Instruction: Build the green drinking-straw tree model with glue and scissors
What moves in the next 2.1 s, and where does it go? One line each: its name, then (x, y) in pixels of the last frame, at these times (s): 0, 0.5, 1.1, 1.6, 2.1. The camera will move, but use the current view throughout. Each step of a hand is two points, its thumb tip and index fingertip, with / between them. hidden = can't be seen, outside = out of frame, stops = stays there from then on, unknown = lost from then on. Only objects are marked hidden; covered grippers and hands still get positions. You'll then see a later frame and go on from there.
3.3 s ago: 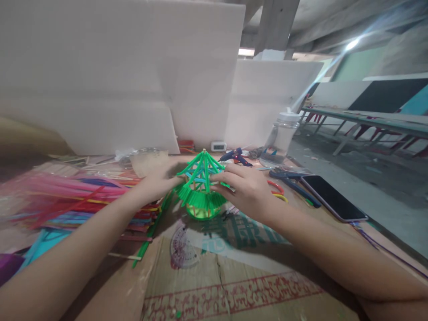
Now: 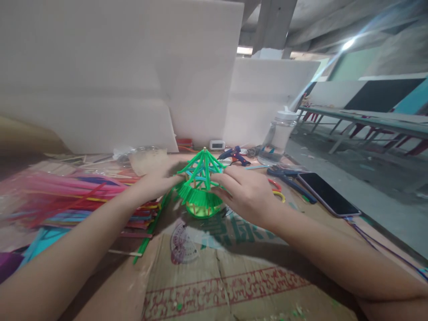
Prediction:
left hand: (191, 174)/(199, 159) (192, 174)/(201, 158) (191, 174)/(198, 160) (191, 174)/(196, 163) (190, 174)/(185, 174)
right hand: (213, 189)/(215, 184) (249, 154)/(247, 167) (271, 154)/(270, 160) (257, 160)/(249, 154) (257, 150)/(248, 146)

